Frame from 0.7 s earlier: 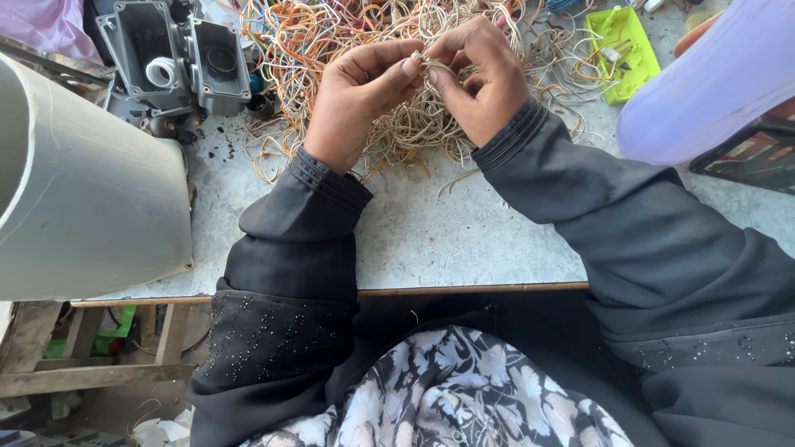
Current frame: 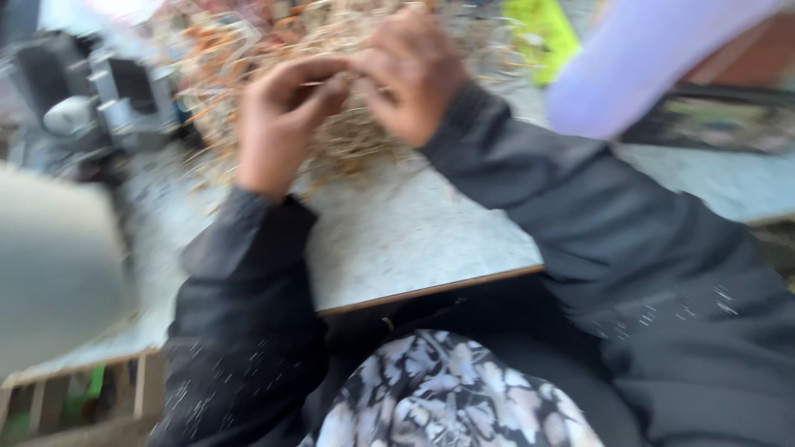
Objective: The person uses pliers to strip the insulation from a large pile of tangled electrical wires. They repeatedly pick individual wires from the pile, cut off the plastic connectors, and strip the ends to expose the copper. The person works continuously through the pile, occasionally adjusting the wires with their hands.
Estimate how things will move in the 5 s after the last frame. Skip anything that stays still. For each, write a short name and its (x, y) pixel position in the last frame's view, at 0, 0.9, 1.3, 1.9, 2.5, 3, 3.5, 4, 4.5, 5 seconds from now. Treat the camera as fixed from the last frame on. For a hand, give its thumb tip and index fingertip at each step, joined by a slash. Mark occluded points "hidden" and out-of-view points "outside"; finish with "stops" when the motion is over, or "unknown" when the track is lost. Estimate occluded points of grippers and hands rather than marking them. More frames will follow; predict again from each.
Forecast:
tangled pile of wires: (329, 81) (329, 81) (329, 81) (329, 81) (331, 86) (327, 92) (323, 88) (342, 56) (338, 66) (308, 74)
beige wire with small plastic connector: (352, 72) (352, 72) (349, 76) (349, 94) (362, 107) (385, 83) (387, 77) hidden hidden hidden
pink-handled pliers: hidden hidden hidden hidden hidden hidden hidden hidden (374, 36) (354, 34)
beige wire with cream connector: hidden hidden hidden hidden hidden hidden hidden (342, 94) (329, 81) (344, 82)
left hand: (337, 82)/(340, 64) (342, 62)/(344, 51) (331, 72)/(340, 54) (348, 108)/(344, 92) (301, 98)/(298, 83) (251, 80)/(250, 62) (71, 263)/(55, 226) (353, 102)/(354, 81) (326, 83)/(331, 63) (331, 89)/(336, 69)
right hand: (373, 81)/(357, 60) (364, 79)/(360, 69) (368, 86)/(364, 78) (354, 97)/(376, 93) (366, 103)/(377, 116) (412, 96)/(401, 105) (394, 115)/(389, 109) (429, 82)/(414, 85) (395, 112)/(404, 73) (381, 92)/(354, 63)

